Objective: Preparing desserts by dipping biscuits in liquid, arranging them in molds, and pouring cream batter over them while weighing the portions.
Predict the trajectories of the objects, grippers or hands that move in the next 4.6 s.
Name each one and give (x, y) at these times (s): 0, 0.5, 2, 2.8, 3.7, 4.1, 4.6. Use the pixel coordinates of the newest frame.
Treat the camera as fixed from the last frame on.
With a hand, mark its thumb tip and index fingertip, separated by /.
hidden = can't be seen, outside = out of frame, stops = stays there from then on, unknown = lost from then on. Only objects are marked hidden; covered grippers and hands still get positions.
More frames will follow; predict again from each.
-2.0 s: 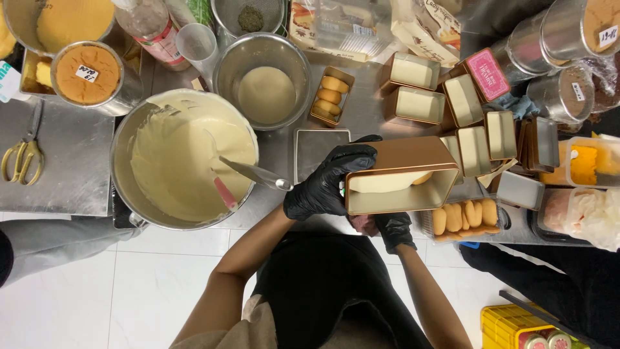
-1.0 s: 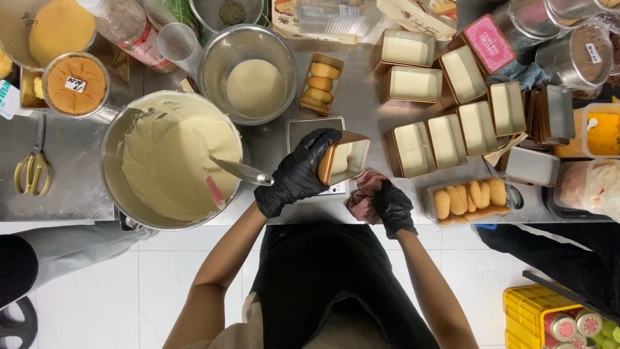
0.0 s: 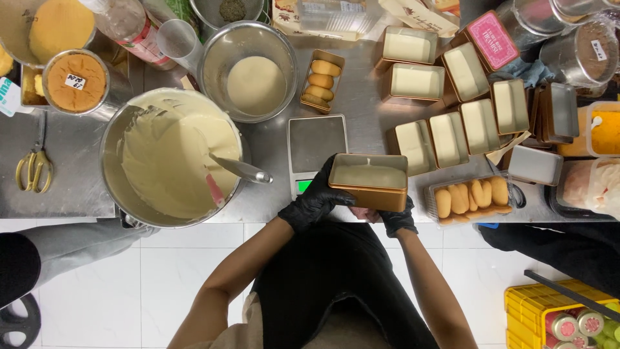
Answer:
rectangular gold tin: (369, 180) (361, 174) (367, 186) (366, 125) (359, 93) (357, 62) (357, 62)
rectangular gold tin: (321, 81) (321, 81) (321, 81) (321, 81) (317, 76) (316, 71) (329, 141)
left hand: (350, 200)/(349, 156) (342, 196)/(339, 152) (347, 210)/(348, 141) (295, 173)/(296, 157) (313, 96)/(316, 96) (311, 89)/(304, 84) (304, 142)/(301, 132)
right hand: (376, 199)/(381, 193) (374, 197)/(380, 192) (372, 220)/(401, 167) (349, 149)/(393, 132) (356, 132)/(393, 118) (359, 138)/(359, 118) (364, 170)/(356, 157)

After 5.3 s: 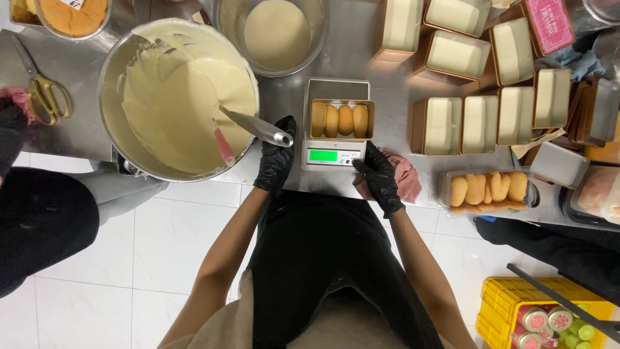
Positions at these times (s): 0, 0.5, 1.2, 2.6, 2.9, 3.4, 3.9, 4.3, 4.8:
steel ladle: (248, 122) (248, 122) (248, 122) (238, 90) (238, 88) (310, 75) (355, 59) (315, 20) (287, 34)
left hand: (293, 133)/(290, 121) (293, 148)/(292, 135) (274, 164)/(278, 151) (259, 170)/(256, 162) (259, 173)/(260, 167) stops
right hand: (355, 164)/(365, 141) (352, 164)/(357, 149) (266, 155)/(269, 102) (294, 98)/(280, 76) (294, 109)/(280, 83) (386, 85)/(381, 63) (440, 82)/(440, 64) (390, 43)/(392, 21) (382, 52)/(367, 35)

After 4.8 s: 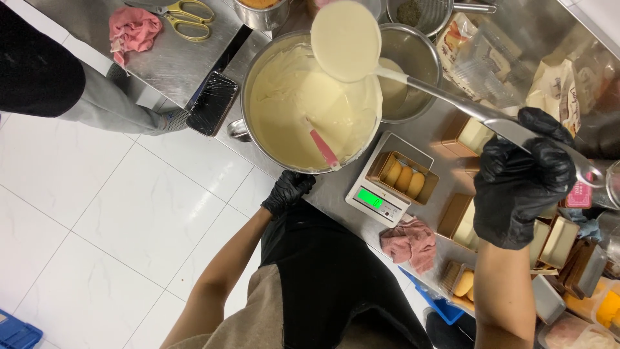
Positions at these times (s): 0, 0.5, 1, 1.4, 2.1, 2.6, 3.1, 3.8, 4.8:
steel ladle: (450, 99) (513, 185) (484, 237) (469, 246) (459, 248) (485, 243) (475, 240) (442, 250) (465, 246)
right hand: (538, 151)/(529, 134) outside (534, 306)/(527, 276) outside/(504, 327) (466, 315)/(480, 297) outside (514, 300)/(511, 294) (489, 314)/(474, 298) (495, 340)/(488, 315)

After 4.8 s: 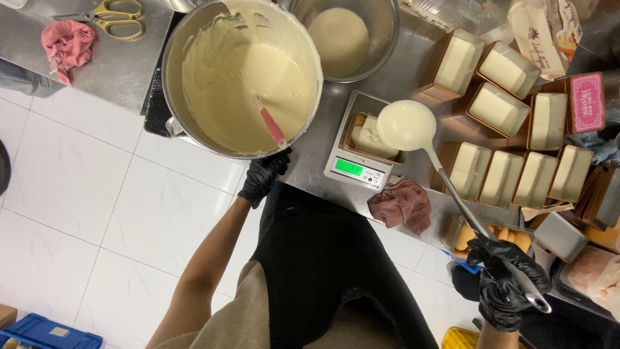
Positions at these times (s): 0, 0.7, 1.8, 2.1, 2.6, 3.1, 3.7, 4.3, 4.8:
rectangular gold tin: (373, 139) (373, 139) (373, 139) (373, 139) (373, 139) (373, 139) (373, 139) (389, 142) (412, 162)
steel ladle: (455, 196) (444, 201) (450, 199) (460, 192) (468, 191) (480, 183) (306, 93) (300, 90) (300, 90)
left hand: (281, 159)/(290, 152) (281, 159)/(289, 152) (281, 160)/(288, 152) (280, 160)/(288, 152) (281, 161)/(288, 153) (280, 160)/(287, 155) (283, 159)/(291, 154) (357, 159)/(369, 109) (375, 169)/(403, 132)
right hand: (495, 290)/(487, 264) (457, 348)/(460, 332) (477, 262)/(476, 248) (507, 259)/(502, 243) (525, 255)/(517, 245) (548, 253)/(539, 241) (346, 123)/(335, 98) (410, 183)/(424, 145) (384, 180)/(392, 159)

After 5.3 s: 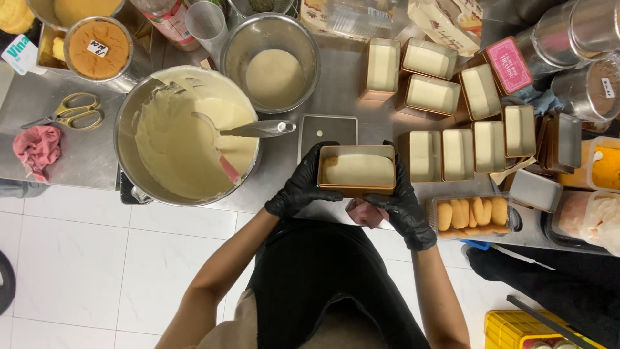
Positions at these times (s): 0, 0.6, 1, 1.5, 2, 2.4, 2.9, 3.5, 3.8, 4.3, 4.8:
rectangular gold tin: (356, 170) (381, 180) (391, 180) (385, 167) (364, 168) (363, 176) (380, 174) (387, 171) (385, 158) (377, 143) (375, 143)
left hand: (341, 200)/(337, 147) (375, 209)/(368, 151) (375, 202)/(373, 141) (368, 193)/(374, 138) (353, 188)/(345, 134) (353, 202)/(349, 144) (356, 192)/(368, 146) (360, 182)/(375, 136) (351, 154)/(338, 111) (340, 157)/(330, 120) (334, 160)/(323, 122)
right hand: (368, 199)/(391, 154) (396, 211)/(413, 149) (406, 209)/(431, 150) (397, 188)/(405, 162) (373, 205)/(375, 182) (371, 210)/(370, 196) (381, 195)/(386, 181) (375, 196)/(414, 165) (368, 177)/(398, 168) (359, 164)/(400, 153) (358, 164)/(396, 154)

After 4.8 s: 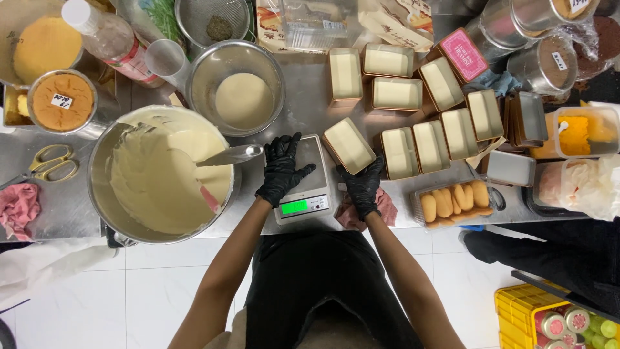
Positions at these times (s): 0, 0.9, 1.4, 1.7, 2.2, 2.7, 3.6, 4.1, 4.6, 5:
small steel bowl of milky liquid: (235, 88) (235, 88) (235, 88) (235, 88) (237, 86) (283, 85) (300, 162) (303, 161) (295, 161) (292, 160)
pair of ladyfinger biscuits: hidden hidden hidden hidden (451, 192) (443, 194) (332, 182) (298, 177) (291, 186) (287, 177)
left hand: (314, 169)/(298, 134) (316, 158)/(302, 135) (325, 138)/(321, 130) (321, 145)/(313, 140) (240, 112)/(249, 112) (273, 136)/(275, 139) (281, 204)/(276, 189) (287, 200)/(263, 175) (283, 202)/(259, 177) (280, 202)/(267, 185)
right hand: (338, 169)/(374, 154) (357, 179)/(378, 156) (428, 244)/(425, 245) (457, 222)/(454, 212) (433, 205)/(458, 176) (433, 205)/(450, 178) (323, 184)/(322, 167) (333, 173)/(323, 157) (308, 184)/(295, 172) (303, 182)/(298, 163)

